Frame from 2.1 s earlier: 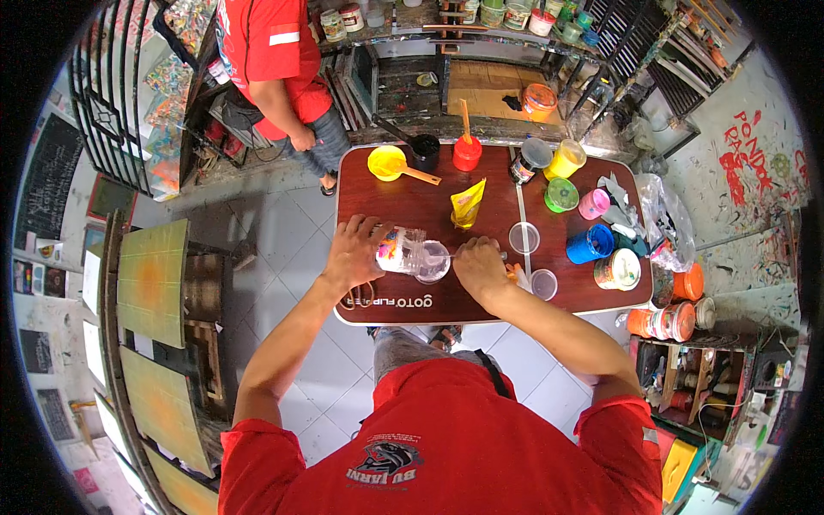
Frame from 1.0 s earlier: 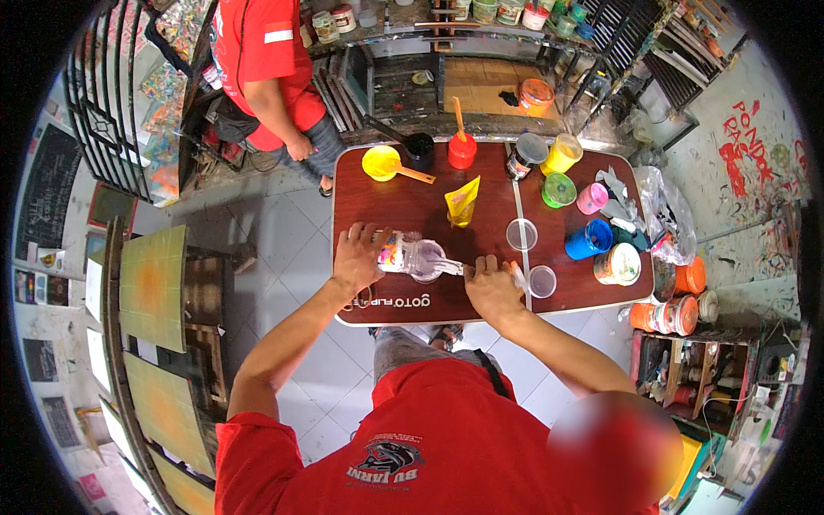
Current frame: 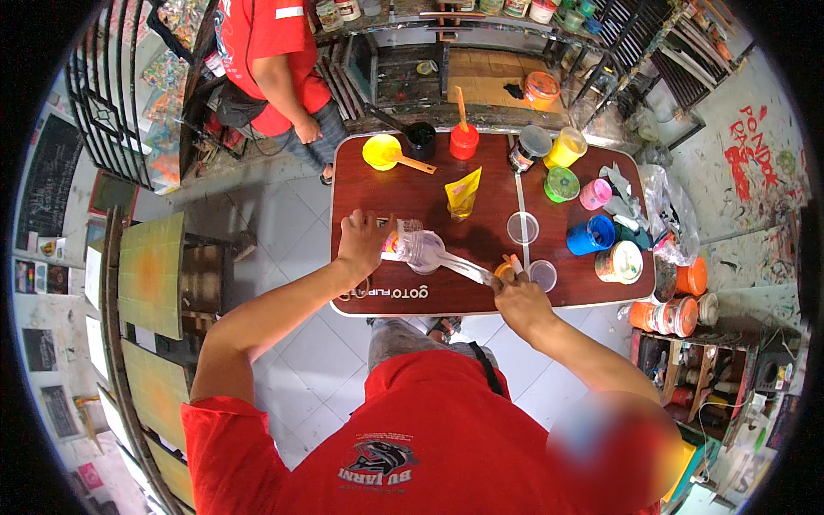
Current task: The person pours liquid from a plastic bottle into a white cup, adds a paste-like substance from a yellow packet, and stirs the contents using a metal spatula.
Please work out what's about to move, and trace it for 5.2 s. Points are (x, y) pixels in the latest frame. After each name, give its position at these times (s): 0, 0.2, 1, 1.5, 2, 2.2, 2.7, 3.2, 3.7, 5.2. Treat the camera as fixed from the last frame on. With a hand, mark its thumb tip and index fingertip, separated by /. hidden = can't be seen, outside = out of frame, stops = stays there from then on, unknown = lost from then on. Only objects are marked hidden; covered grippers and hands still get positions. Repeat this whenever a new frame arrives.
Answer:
long metal spatula: (469, 269) (472, 271) (474, 264) (485, 281) (481, 283) (472, 281) (476, 291) (473, 290) (478, 294) (474, 274)
left hand: (372, 245)/(391, 217) (371, 244)/(389, 217) (378, 242)/(395, 218) (373, 249)/(393, 221) (373, 257)/(390, 222) (372, 258)/(388, 220) (371, 261)/(386, 222) (372, 262)/(386, 223) (371, 265)/(382, 224) (380, 255)/(373, 219)
right hand: (506, 292)/(502, 276) (513, 298)/(510, 282) (508, 268)/(509, 272) (530, 291)/(533, 304) (519, 303)/(517, 288) (512, 314)/(501, 291) (528, 329)/(511, 305) (508, 317)/(505, 309) (523, 330)/(522, 312) (514, 278)/(510, 285)

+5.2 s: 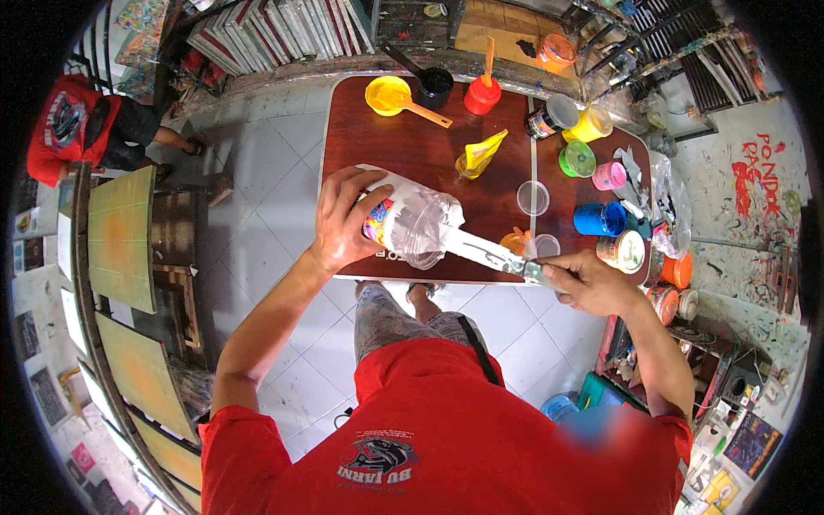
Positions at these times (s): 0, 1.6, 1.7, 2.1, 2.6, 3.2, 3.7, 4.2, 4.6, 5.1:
clear plastic jar with colorful label: (400, 214) (374, 210) (374, 210) (377, 213) (383, 215) (405, 208) stops
long metal spatula: (498, 257) (446, 272) (445, 272) (462, 265) (498, 249) (468, 222) (469, 236) (478, 239) (491, 247) (490, 249)
left hand: (391, 225)/(391, 185) (387, 216)/(349, 180) (386, 216)/(348, 180) (377, 227)/(357, 185) (367, 231)/(372, 186) (379, 217)/(396, 178) (377, 213)/(399, 178) (380, 204)/(397, 179) (377, 210)/(397, 177) (377, 211)/(396, 178)
right hand: (544, 272)/(534, 275) (472, 298)/(453, 297) (472, 299)/(454, 298) (489, 296)/(477, 278) (530, 277)/(527, 261) (506, 240)/(499, 222) (508, 263)/(484, 238) (525, 269)/(504, 245) (543, 285)/(518, 257) (545, 285)/(530, 260)

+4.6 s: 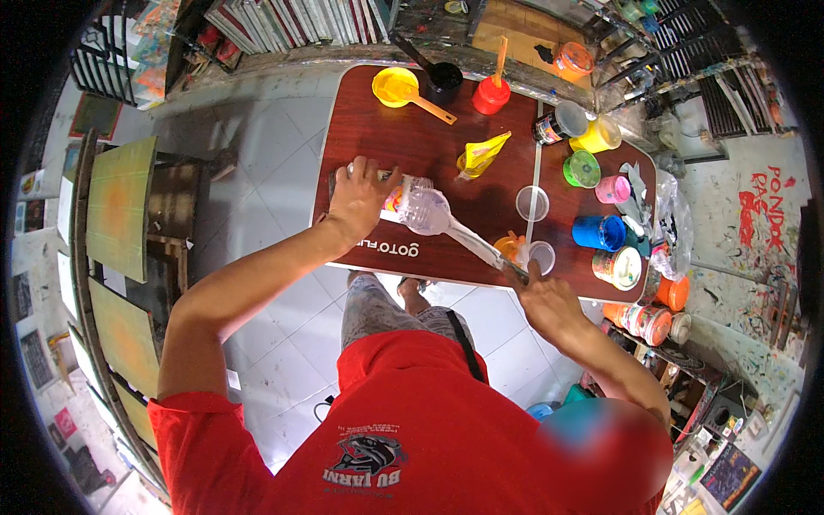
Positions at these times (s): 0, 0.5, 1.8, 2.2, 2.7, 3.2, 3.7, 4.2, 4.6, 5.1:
long metal spatula: (482, 248) (480, 250) (482, 258) (465, 260) (479, 266) (471, 259) (472, 267) (479, 276) (474, 266) (479, 272)
right hand: (531, 292)/(509, 261) (532, 292)/(520, 266) (522, 290)/(519, 272) (506, 305)/(489, 273) (532, 321)/(513, 287) (508, 295)/(502, 280) (508, 308)/(499, 306) (520, 321)/(508, 320) (512, 314)/(504, 303) (516, 323)/(514, 310)

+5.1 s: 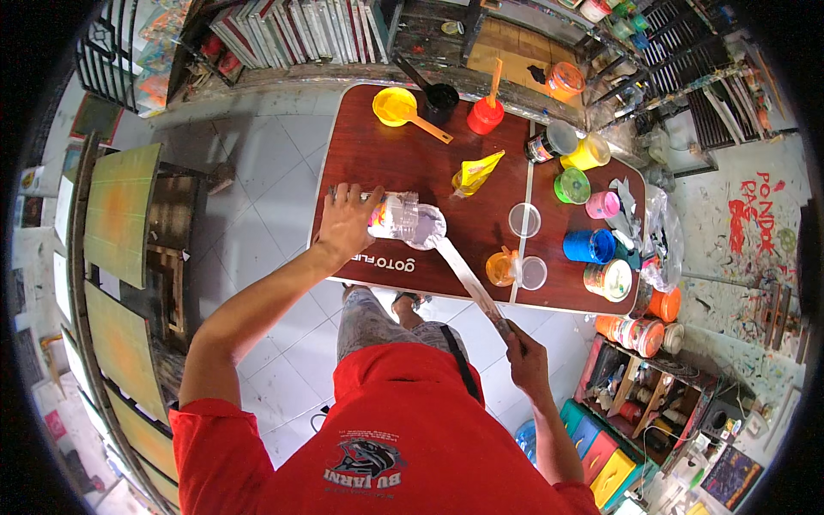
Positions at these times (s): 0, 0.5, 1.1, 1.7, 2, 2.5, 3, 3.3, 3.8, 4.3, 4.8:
clear plastic jar with colorful label: (389, 215) (383, 212) (387, 205) (395, 198) (394, 193) (380, 205) (376, 206) (378, 202) (365, 191) (349, 181) (388, 226)
long metal spatula: (474, 286) (477, 273) (483, 231) (479, 267) (451, 272) (476, 266) (490, 261) (474, 257) (474, 262) (476, 264) (478, 268)
left hand: (368, 235)/(379, 188) (367, 235)/(365, 189) (374, 213)/(381, 175) (384, 203)/(392, 174) (384, 200)/(378, 164) (386, 221)/(359, 181) (371, 224)/(353, 184) (377, 222)/(355, 178) (377, 218)/(344, 177) (378, 212)/(342, 177) (380, 244)/(370, 205)
right hand: (510, 334)/(508, 322) (518, 329)/(518, 310) (533, 278)/(526, 247) (523, 300)/(514, 287) (502, 305)/(502, 323) (527, 307)/(512, 312) (539, 305)/(536, 287) (514, 296)/(513, 276) (524, 301)/(503, 277) (522, 306)/(508, 285) (520, 308)/(508, 289)

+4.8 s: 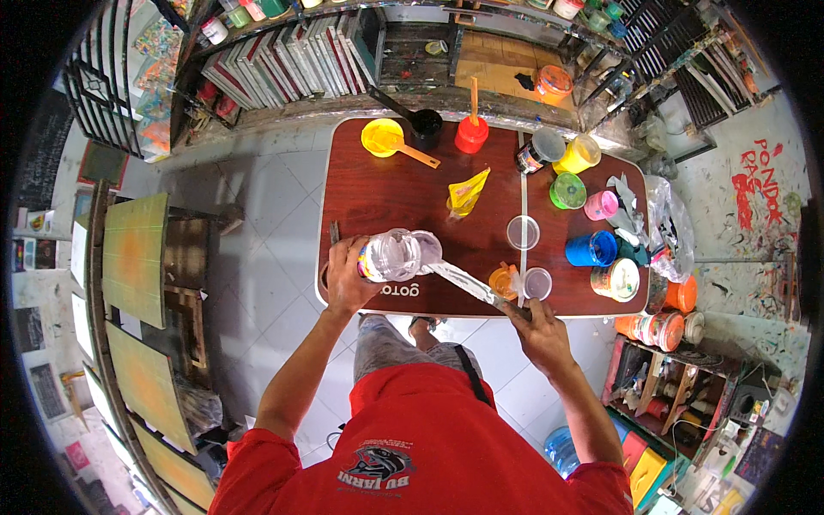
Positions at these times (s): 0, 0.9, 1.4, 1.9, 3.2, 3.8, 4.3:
clear plastic jar with colorful label: (385, 256) (379, 253) (378, 253) (379, 253) (376, 242) (362, 241) (315, 240)
long metal spatula: (475, 287) (484, 295) (474, 285) (487, 293) (471, 287) (479, 263) (471, 275)
left hand: (380, 274)/(366, 238) (372, 269)/(363, 235) (371, 271)/(361, 234) (372, 273)/(361, 234) (364, 254)/(357, 219) (363, 263)/(337, 229) (331, 252)/(319, 235)
right hand: (520, 322)/(506, 305) (539, 338)/(524, 319) (509, 320)/(499, 303) (536, 338)/(523, 318) (510, 327)/(506, 307) (518, 330)/(521, 303) (512, 336)/(518, 311)

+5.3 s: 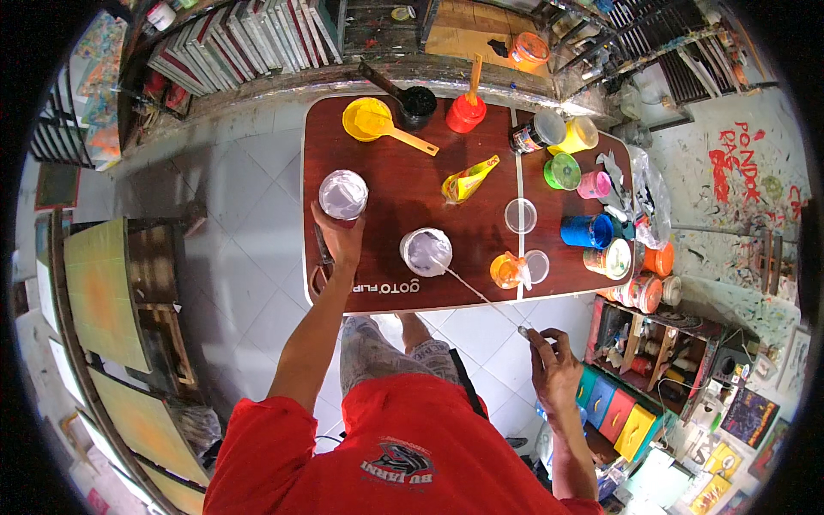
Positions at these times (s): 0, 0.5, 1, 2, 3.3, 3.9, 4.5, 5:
long metal spatula: (489, 303) (483, 278) (498, 268) (510, 264) (509, 288) (487, 271) (487, 293) (439, 291)
white cup: (426, 251) (428, 251) (429, 250) (412, 244) (418, 258) (423, 287) (426, 275) (418, 257)
left hand: (363, 216)/(320, 204) (440, 270)/(401, 226) (444, 261)/(413, 226) (437, 261)/(417, 228) (439, 281)/(409, 235) (421, 294)/(406, 258) (429, 282)/(412, 255) (432, 262)/(401, 234)
right hand: (537, 347)/(536, 333) (535, 308)/(521, 293) (565, 300)/(544, 283) (570, 324)/(569, 307) (572, 323)/(570, 306) (562, 294)/(539, 269) (527, 308)/(524, 302) (450, 280)/(444, 296)

